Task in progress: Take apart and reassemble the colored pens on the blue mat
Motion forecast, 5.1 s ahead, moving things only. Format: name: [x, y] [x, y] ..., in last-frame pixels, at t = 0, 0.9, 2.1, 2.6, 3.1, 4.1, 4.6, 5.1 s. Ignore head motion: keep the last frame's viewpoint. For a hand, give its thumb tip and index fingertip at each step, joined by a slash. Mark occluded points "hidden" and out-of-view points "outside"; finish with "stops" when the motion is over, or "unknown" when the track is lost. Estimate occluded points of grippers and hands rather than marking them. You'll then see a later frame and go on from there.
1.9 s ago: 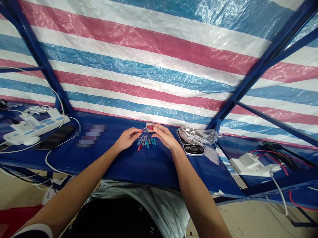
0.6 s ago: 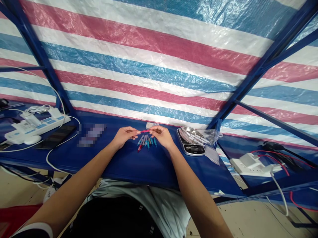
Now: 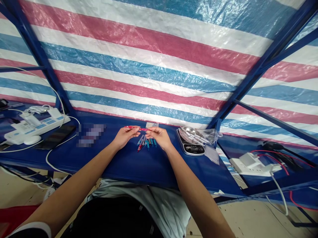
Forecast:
blue pen: [141, 140] [141, 140] [141, 140] [139, 135] [140, 134] [137, 127] [138, 128] [141, 132]
left hand: [139, 129]/[140, 128] [139, 130]/[141, 129] [139, 135]/[140, 131] [138, 135]/[140, 135] [138, 135]/[140, 134] [138, 128]/[137, 123] [140, 131]/[139, 128] [142, 134]/[143, 132]
right hand: [147, 132]/[147, 130] [146, 132]/[147, 134] [155, 134]/[152, 134] [154, 135]/[151, 135] [154, 136]/[151, 137] [155, 142]/[155, 141] [155, 135]/[157, 133] [153, 129]/[154, 129]

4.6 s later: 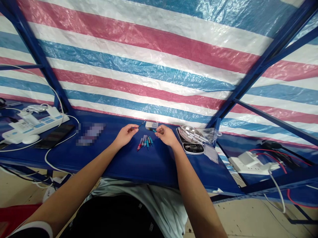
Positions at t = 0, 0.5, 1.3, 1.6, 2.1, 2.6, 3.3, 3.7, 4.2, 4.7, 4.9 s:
blue pen: [138, 127] [140, 131] [138, 129] [138, 129] [138, 129] [138, 129] [128, 128] [126, 129] [123, 131] stops
teal and pink pen: [140, 144] [140, 144] [140, 144] [140, 144] [140, 144] [140, 144] [140, 144] [139, 145] [134, 136] [138, 135] [138, 135]
left hand: [139, 130]/[139, 127] [141, 133]/[142, 131] [140, 130]/[138, 123] [140, 131]/[138, 122] [140, 132]/[138, 123] [140, 132]/[139, 123] [127, 129]/[127, 129] [142, 139]/[142, 138] [138, 136]/[139, 136] [140, 136]/[143, 136] [141, 135]/[143, 135]
right hand: [154, 134]/[156, 132] [153, 129]/[153, 128] [146, 129]/[148, 129] [145, 133]/[147, 128] [149, 128]/[148, 131] [149, 131]/[150, 130] [155, 132]/[154, 133] [156, 132]/[154, 132] [156, 133]/[151, 133] [152, 134]/[147, 135] [151, 134]/[147, 135]

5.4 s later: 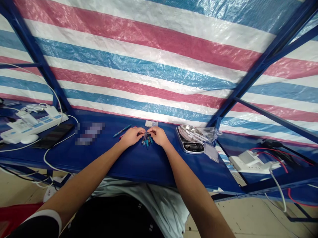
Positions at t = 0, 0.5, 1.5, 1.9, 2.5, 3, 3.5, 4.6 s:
teal and pink pen: [141, 134] [135, 129] [139, 133] [145, 134] [144, 134] [143, 134] [138, 129] [117, 130]
gray pen: [142, 139] [142, 139] [142, 139] [142, 139] [142, 139] [142, 139] [142, 139] [136, 133]
left hand: [144, 135]/[147, 134] [137, 126]/[137, 122] [141, 133]/[142, 134] [143, 137]/[146, 134] [143, 136]/[143, 133] [143, 136]/[143, 133] [138, 130]/[138, 128] [136, 134]/[139, 133]
right hand: [151, 132]/[147, 132] [150, 147]/[147, 135] [150, 132]/[149, 130] [146, 135]/[146, 136] [145, 134]/[146, 130] [146, 133]/[147, 137] [150, 127]/[149, 132] [153, 133]/[149, 133]

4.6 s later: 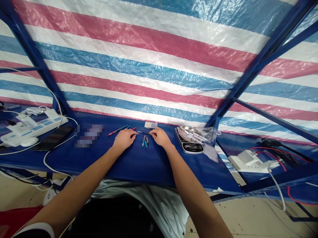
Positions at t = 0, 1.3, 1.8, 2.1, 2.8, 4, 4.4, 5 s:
gray pen: [135, 134] [135, 126] [136, 129] [139, 131] [143, 133] [138, 130] [142, 132] [140, 134]
left hand: [135, 135]/[138, 134] [136, 127]/[135, 123] [138, 131]/[140, 128] [139, 133]/[142, 130] [142, 138]/[144, 133] [139, 132]/[138, 125] [140, 132]/[141, 131] [142, 137]/[141, 134]
right hand: [152, 134]/[149, 134] [150, 135]/[151, 134] [149, 137]/[149, 136] [153, 126]/[154, 125] [146, 136]/[147, 131] [146, 129]/[145, 136] [145, 134]/[145, 131] [143, 132]/[148, 136]

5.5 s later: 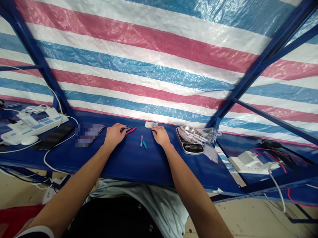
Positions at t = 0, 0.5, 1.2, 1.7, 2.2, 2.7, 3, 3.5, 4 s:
gray pen: [126, 130] [121, 136] stops
light blue pen with clear barrel: [142, 141] [141, 140] [139, 138] [133, 128] [141, 131] [141, 131] [143, 131] [139, 131] [139, 130]
left hand: [126, 129]/[127, 128] [142, 139]/[144, 139] [140, 138]/[142, 138] [136, 129]/[136, 123] [141, 134]/[143, 130] [142, 135]/[144, 132] [142, 136]/[144, 131] [139, 132]/[137, 123] [139, 133]/[138, 123]
right hand: [154, 131]/[151, 130] [154, 134]/[151, 133] [148, 137]/[144, 138] [143, 142]/[138, 140] [152, 126]/[155, 125] [151, 126]/[154, 124] [145, 132]/[147, 127] [146, 128]/[146, 133] [146, 130]/[147, 133]

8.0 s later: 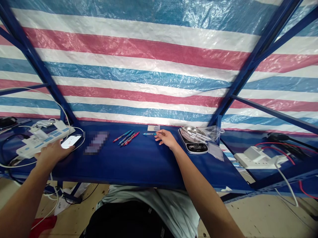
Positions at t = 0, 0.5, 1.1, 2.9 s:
black smartphone: [70, 141] [70, 141] [65, 147] [63, 147]
left hand: [78, 144]/[63, 140] [79, 143]/[59, 141] [108, 150]/[110, 146] [56, 145]/[54, 144]

